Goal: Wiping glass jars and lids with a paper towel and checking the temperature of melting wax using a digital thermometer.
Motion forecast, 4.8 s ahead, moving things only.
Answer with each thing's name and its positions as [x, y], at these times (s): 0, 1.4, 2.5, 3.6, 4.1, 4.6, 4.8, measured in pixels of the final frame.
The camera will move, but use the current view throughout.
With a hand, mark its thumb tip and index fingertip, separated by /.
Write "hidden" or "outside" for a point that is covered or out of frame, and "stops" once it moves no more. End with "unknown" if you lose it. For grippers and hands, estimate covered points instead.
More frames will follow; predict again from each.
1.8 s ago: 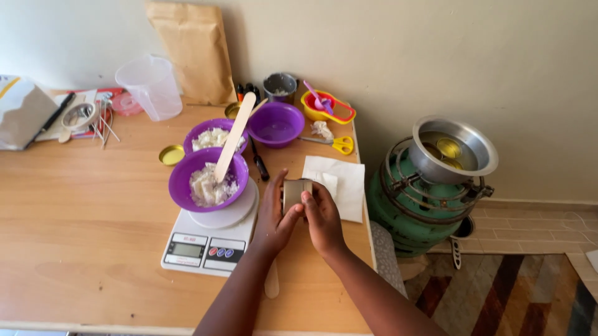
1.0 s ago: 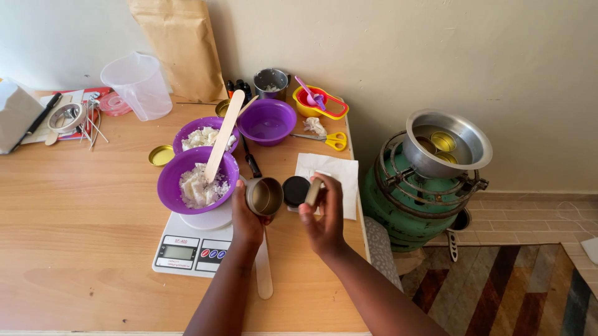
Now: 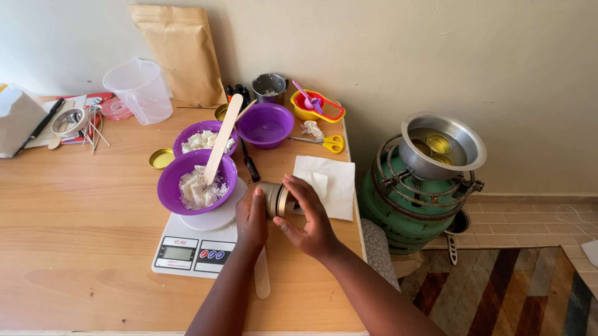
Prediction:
round gold metal tin: [267, 200] [272, 193] [268, 187] [272, 181] [274, 170] [275, 165] [275, 165]
gold tin lid: [283, 202] [282, 184] [265, 176] [262, 176] [273, 164] [275, 157] [275, 157]
small glass jar with black lid: hidden [301, 190] [316, 182] [317, 178] [338, 177] [321, 175] [301, 181]
left hand: [258, 189]/[274, 195] [260, 195]/[264, 177] [250, 183]/[270, 175] [266, 184]/[265, 175] [289, 179]/[263, 158] [297, 172]/[290, 162] [290, 176]/[291, 167]
right hand: [275, 218]/[285, 180] [288, 204]/[302, 173] [333, 172]/[313, 174] [334, 172]/[305, 177] [357, 173]/[327, 174] [327, 175]/[327, 172] [319, 182]/[312, 165]

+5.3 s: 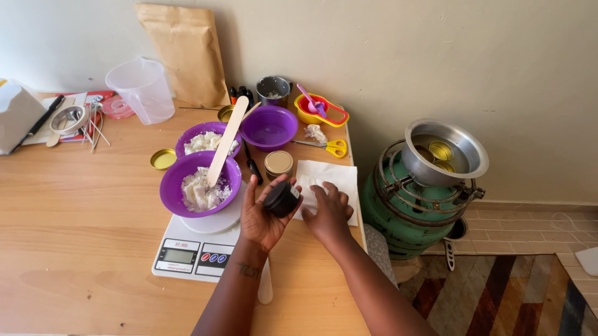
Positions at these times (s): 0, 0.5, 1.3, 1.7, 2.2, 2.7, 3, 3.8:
small glass jar with black lid: [281, 199] [274, 190] [268, 188] [266, 188] [271, 191] [277, 195] [278, 183] [280, 155]
small folded paper towel: [313, 187] [321, 177] [280, 190] [278, 195] [277, 186] [289, 184] [282, 187] [304, 203]
left hand: [253, 177]/[285, 175] [256, 174]/[285, 180] [257, 183]/[275, 188] [254, 179]/[270, 186] [264, 183]/[276, 184] [261, 177]/[278, 179] [270, 180]/[283, 179] [291, 164]/[256, 139]
right hand: [303, 208]/[312, 187] [328, 183]/[322, 183] [282, 215]/[272, 191] [279, 221]/[268, 196] [280, 213]/[271, 188] [291, 214]/[286, 185] [284, 215]/[271, 188] [306, 215]/[295, 193]

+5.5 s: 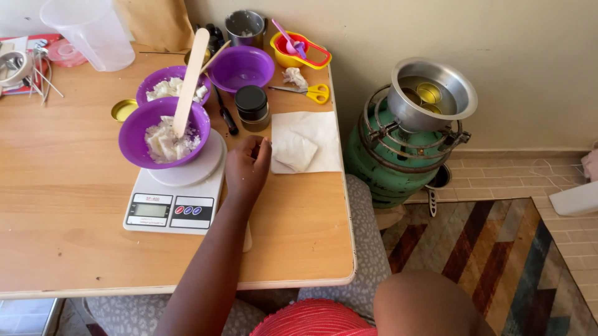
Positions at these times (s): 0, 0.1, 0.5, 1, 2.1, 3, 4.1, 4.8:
small folded paper towel: [294, 150] [294, 150] [294, 150] [291, 153] [291, 158] [288, 160] [280, 95] [280, 95]
large white paper towel: [309, 141] [309, 141] [309, 141] [309, 141] [309, 141] [309, 141] [309, 141] [306, 155]
left hand: [263, 141]/[268, 147] [262, 141]/[267, 148] [260, 141]/[265, 151] [257, 143]/[260, 143] [276, 147]/[288, 142] [293, 161]/[284, 154] [222, 136]/[241, 139] [297, 165]/[279, 138]

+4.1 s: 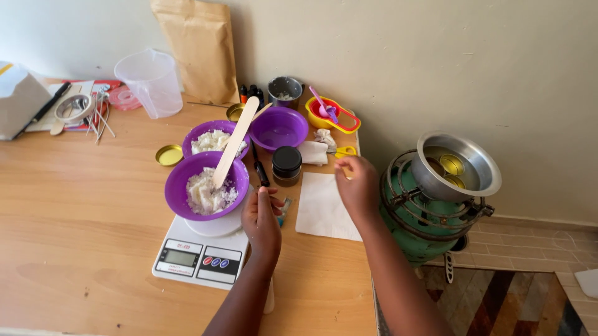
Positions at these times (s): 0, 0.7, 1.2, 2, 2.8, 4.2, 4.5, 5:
large white paper towel: [327, 205] [337, 215] [336, 239] [331, 245] [323, 203] stops
black digital probe thermometer: [261, 173] [261, 173] [261, 173] [261, 173] [261, 173] [271, 177] [354, 203] [354, 200]
black and red thermometer probe cover: [254, 152] [254, 152] [254, 152] [254, 152] [254, 152] [256, 162] [314, 212] [315, 203]
left hand: [262, 189]/[279, 193] [328, 224]/[312, 195] [317, 222]/[317, 218] [320, 220]/[321, 211] [276, 185]/[283, 193] [285, 198]/[289, 206] [298, 195]/[262, 171] [313, 213]/[311, 202]
right hand: [338, 167]/[340, 161] [368, 203]/[368, 197] [364, 223]/[361, 216] [343, 232]/[338, 219] [326, 212]/[330, 199] [277, 197]/[278, 185] [367, 198]/[370, 191] [371, 194]/[370, 186]

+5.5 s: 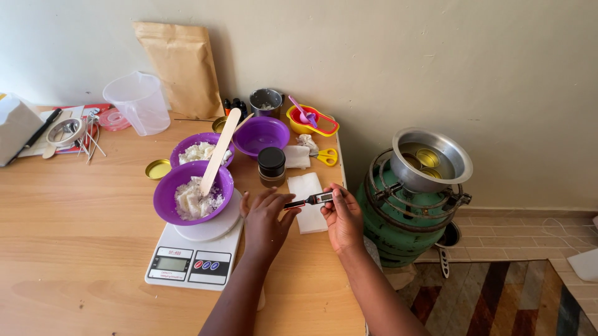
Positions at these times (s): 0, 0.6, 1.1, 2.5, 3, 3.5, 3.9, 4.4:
black digital probe thermometer: [322, 198] [333, 197] [354, 201] [328, 207] [329, 203] [339, 202] [419, 186] [474, 176]
black and red thermometer probe cover: [293, 204] [271, 205] [262, 204] [266, 206] [267, 209] [267, 199] stops
left hand: [298, 208]/[292, 197] [293, 205]/[289, 201] [281, 200]/[278, 196] [286, 204]/[284, 199] [286, 208]/[284, 201] [287, 211]/[288, 203] [274, 212]/[279, 202] [299, 201]/[298, 195]
right hand: [336, 191]/[333, 184] [349, 191]/[348, 183] [374, 201]/[371, 191] [341, 211]/[342, 196] [343, 209]/[352, 189] [353, 207]/[361, 190] [433, 190]/[439, 186] [487, 182]/[493, 179]

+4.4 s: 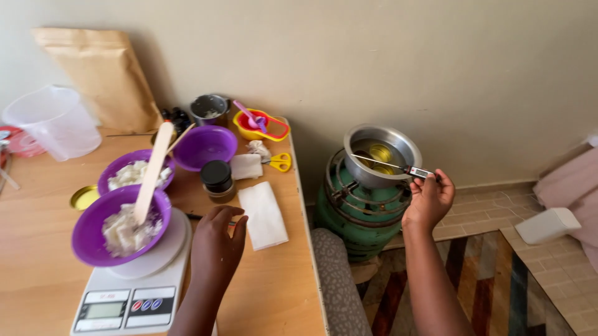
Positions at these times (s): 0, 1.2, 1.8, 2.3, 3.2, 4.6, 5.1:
left hand: [244, 221]/[243, 214] [359, 235]/[354, 251] [359, 235]/[354, 251] [361, 240]/[357, 252] [361, 238]/[357, 251] [357, 235]/[353, 249] [354, 227]/[353, 240]
right hand: [432, 177]/[437, 173] [434, 165]/[443, 160] stops

